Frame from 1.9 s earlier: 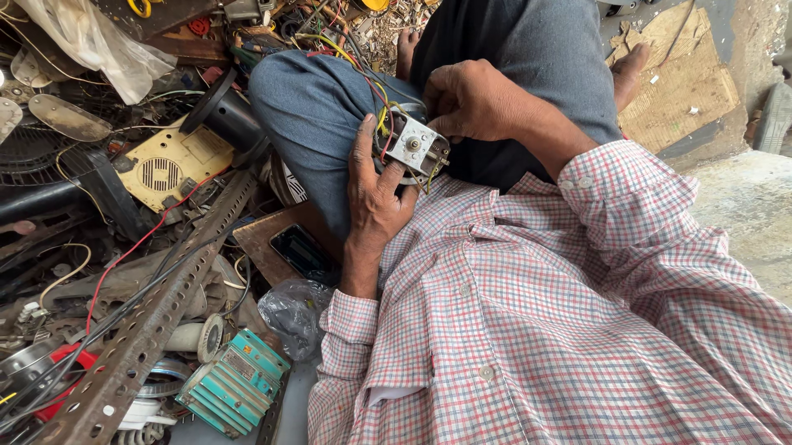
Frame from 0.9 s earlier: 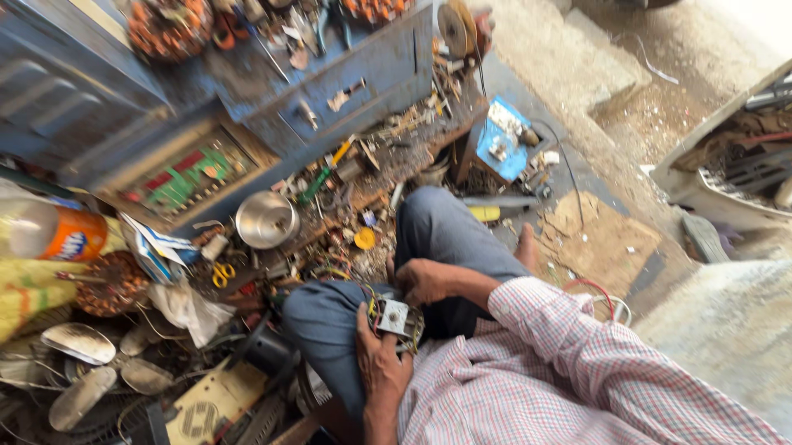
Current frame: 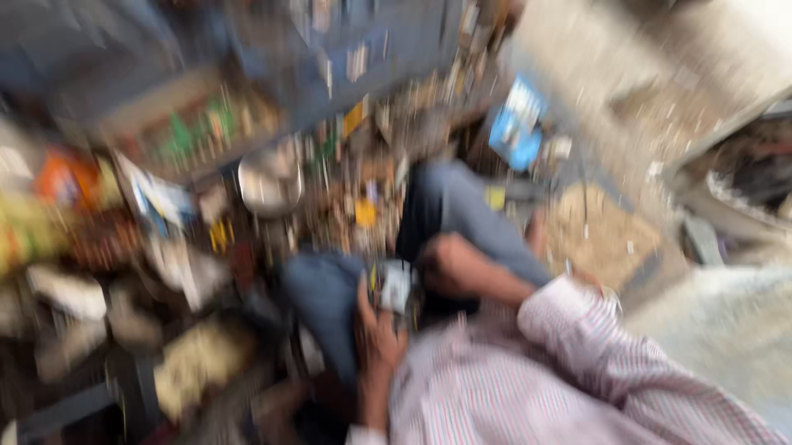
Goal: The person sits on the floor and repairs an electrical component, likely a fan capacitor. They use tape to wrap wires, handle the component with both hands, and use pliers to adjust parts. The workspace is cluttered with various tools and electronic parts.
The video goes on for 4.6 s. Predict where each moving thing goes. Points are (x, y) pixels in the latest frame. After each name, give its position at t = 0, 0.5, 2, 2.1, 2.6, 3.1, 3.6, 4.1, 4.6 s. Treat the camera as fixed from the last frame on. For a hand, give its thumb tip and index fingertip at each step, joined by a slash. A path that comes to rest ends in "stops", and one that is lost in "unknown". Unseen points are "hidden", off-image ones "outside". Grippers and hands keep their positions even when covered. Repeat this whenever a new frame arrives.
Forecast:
motor stator housing with wires: (394, 289) (400, 295) (383, 285) (384, 281) (433, 272) (422, 264) (415, 240) (423, 245) (423, 238)
left hand: (403, 319)/(390, 283) (402, 320)/(395, 302) (411, 302)/(378, 273) (411, 307)/(380, 270) (379, 322)/(346, 282) (449, 308)/(390, 276) (446, 283)/(382, 255) (459, 288)/(408, 237) (457, 278)/(409, 227)
right hand: (427, 279)/(417, 268) (434, 265)/(429, 260) (432, 253)/(432, 222) (428, 299)/(414, 243) (451, 268)/(406, 266) (463, 287)/(408, 254) (454, 258)/(404, 216) (464, 246)/(423, 219) (464, 239)/(421, 212)

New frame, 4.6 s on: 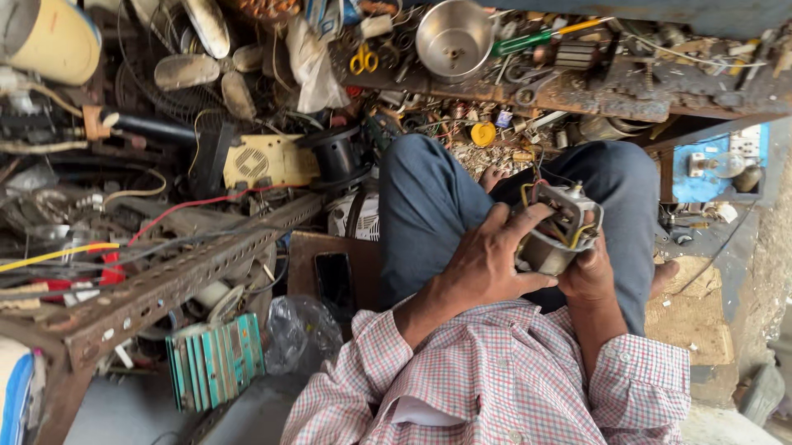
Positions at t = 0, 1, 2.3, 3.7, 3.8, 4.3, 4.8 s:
motor stator housing with wires: (557, 229) (664, 177) (688, 204) (484, 254) stops
motor rotor with disc and shaft: (577, 54) (577, 54) (473, 104) (451, 220) (471, 217) (577, 188) (744, 244)
left hand: (551, 285)/(548, 204) (434, 185)/(455, 159) (511, 136)/(475, 60) (458, 243)/(436, 191) (480, 240)/(455, 184) (448, 210)/(435, 166) (426, 143)/(422, 126)
right hand: (591, 257)/(560, 192) (735, 202)/(689, 146) (753, 230)/(695, 156) (489, 272)/(506, 210) (494, 276)/(488, 218) (532, 206)/(541, 195) (696, 231)/(715, 233)

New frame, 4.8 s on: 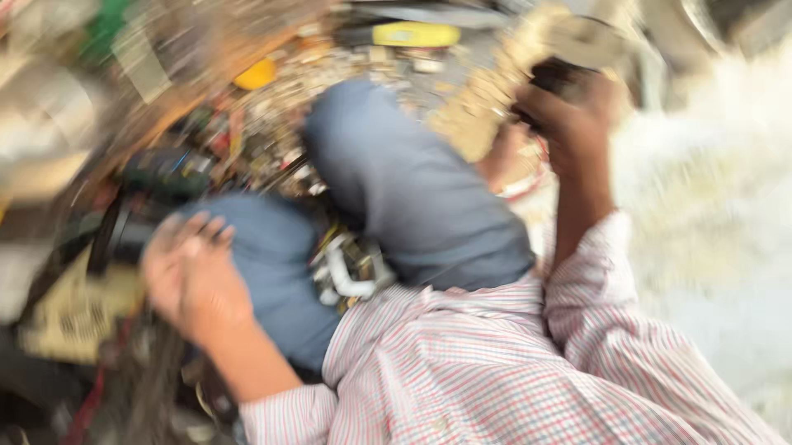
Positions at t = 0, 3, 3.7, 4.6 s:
motor rotor with disc and shaft: (575, 68) outside (546, 81) (265, 171)
dirty brown rag: hidden hidden (363, 5) (167, 195)
left hand: (197, 244)/(174, 220) outside outside (86, 210)/(136, 191)
right hand: (526, 89)/(544, 72) outside (531, 181)/(538, 67) (285, 235)/(242, 189)

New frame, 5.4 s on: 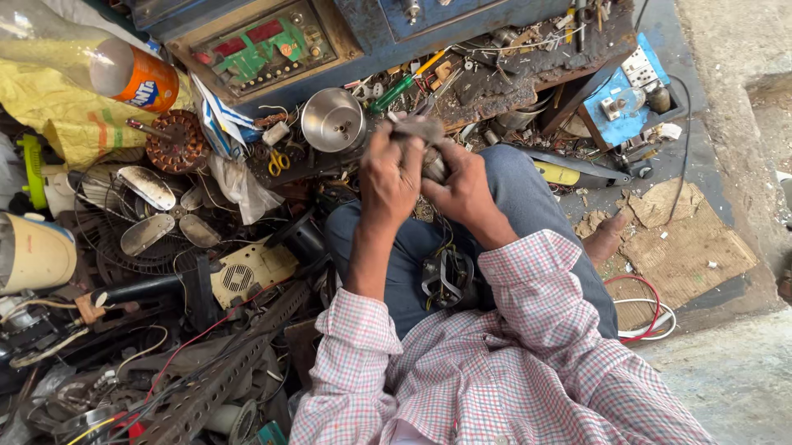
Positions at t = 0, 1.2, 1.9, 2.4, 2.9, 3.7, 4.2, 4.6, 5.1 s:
motor rotor with disc and shaft: (427, 148) (449, 151) (441, 153) (425, 179) (428, 182) (449, 179) (427, 173) (424, 174) (420, 176)
dirty brown rag: (411, 131) (440, 159) (431, 160) (383, 174) (395, 170) (429, 189) (400, 192) (455, 176) (390, 165)
left hand: (414, 133)/(418, 127) (468, 171)/(449, 134) (444, 181)/(443, 158) (377, 186)/(365, 146) (399, 173)/(386, 142) (443, 201)/(421, 135) (395, 181)/(387, 170) (452, 174)/(443, 148) (392, 155)/(396, 148)
right hand: (422, 176)/(423, 137) (441, 158)/(446, 138) (432, 170)/(437, 143) (415, 212)/(411, 182) (414, 221)/(411, 182) (430, 224)/(425, 178) (415, 198)/(422, 168) (414, 187)/(415, 170) (409, 209)/(406, 168)

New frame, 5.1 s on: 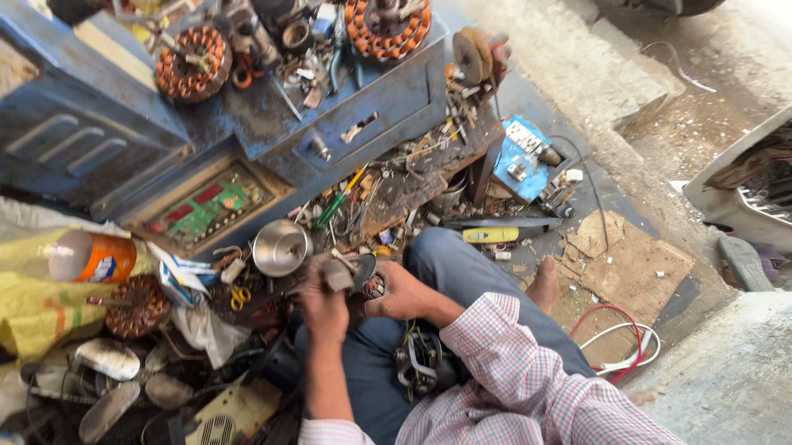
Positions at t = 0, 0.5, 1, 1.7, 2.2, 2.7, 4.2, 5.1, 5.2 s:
motor rotor with disc and shaft: (364, 277) (365, 279) (372, 263) (357, 283) (356, 295) (353, 297) (368, 278) (364, 295) (359, 303)
dirty brown rag: (337, 274) (347, 280) (306, 301) (313, 295) (313, 288) (320, 291) (338, 265) (329, 283) (333, 281)
left hand: (336, 266)/(339, 258) (356, 277)/(346, 266) (313, 267)/(315, 259) (333, 273)/(330, 258) (336, 263)/(339, 254) (336, 264)/(341, 259) (346, 279)/(348, 265) (335, 277)/(340, 263) (344, 275)/(349, 260)
right hand: (362, 308)/(350, 274) (355, 301)/(360, 274) (357, 292)/(356, 263) (358, 313)/(348, 279) (359, 320)/(342, 292) (354, 313)/(347, 293) (368, 308)/(361, 287) (363, 328)/(353, 303) (364, 340)/(356, 323)

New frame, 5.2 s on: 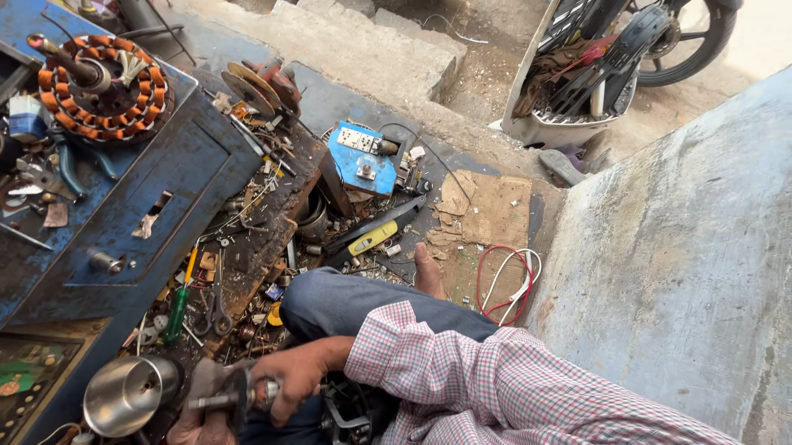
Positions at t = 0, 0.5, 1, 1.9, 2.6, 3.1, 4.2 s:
motor rotor with disc and shaft: (251, 396) (250, 381) (237, 339) (257, 338) (276, 279) (409, 180) (346, 219)
dirty brown rag: (213, 386) (234, 408) (203, 355) (236, 380) (130, 234) (370, 224) (355, 258)
left hand: (223, 372)/(223, 352) (228, 392)/(225, 377) (241, 352)/(226, 361) (248, 396)/(239, 382) (94, 239)/(58, 209) (256, 305)/(245, 282) (156, 404)/(141, 386)
right hand: (273, 432)/(259, 418) (269, 408)/(250, 385) (265, 365)/(252, 339) (253, 361)/(244, 339) (259, 320)/(247, 278) (393, 218)/(395, 185) (328, 256)/(330, 237)

